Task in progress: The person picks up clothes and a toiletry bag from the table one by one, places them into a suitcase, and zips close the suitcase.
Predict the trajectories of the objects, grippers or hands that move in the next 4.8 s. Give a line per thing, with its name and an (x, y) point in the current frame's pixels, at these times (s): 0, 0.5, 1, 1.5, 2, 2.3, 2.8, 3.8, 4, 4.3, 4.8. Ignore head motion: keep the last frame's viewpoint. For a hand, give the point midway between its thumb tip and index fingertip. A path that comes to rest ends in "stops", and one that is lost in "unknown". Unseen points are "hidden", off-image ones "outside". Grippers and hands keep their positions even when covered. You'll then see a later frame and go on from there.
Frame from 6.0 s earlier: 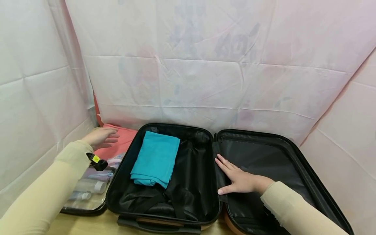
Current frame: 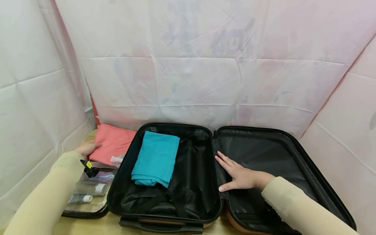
folded coral pink shirt: (111, 143) (111, 141) (108, 138) (106, 136) (104, 134) (103, 133) (104, 132) (106, 129) (107, 129) (108, 128) (110, 127)

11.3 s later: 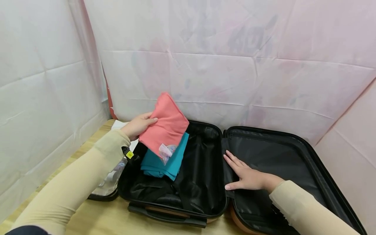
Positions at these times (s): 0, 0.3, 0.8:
folded coral pink shirt: hidden (171, 128) (178, 134)

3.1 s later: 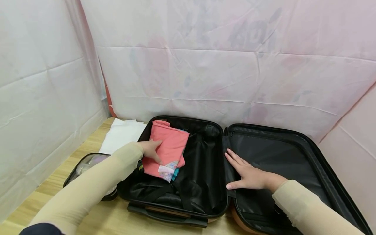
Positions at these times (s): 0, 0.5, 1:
left hand: (167, 152) (167, 150) (167, 134)

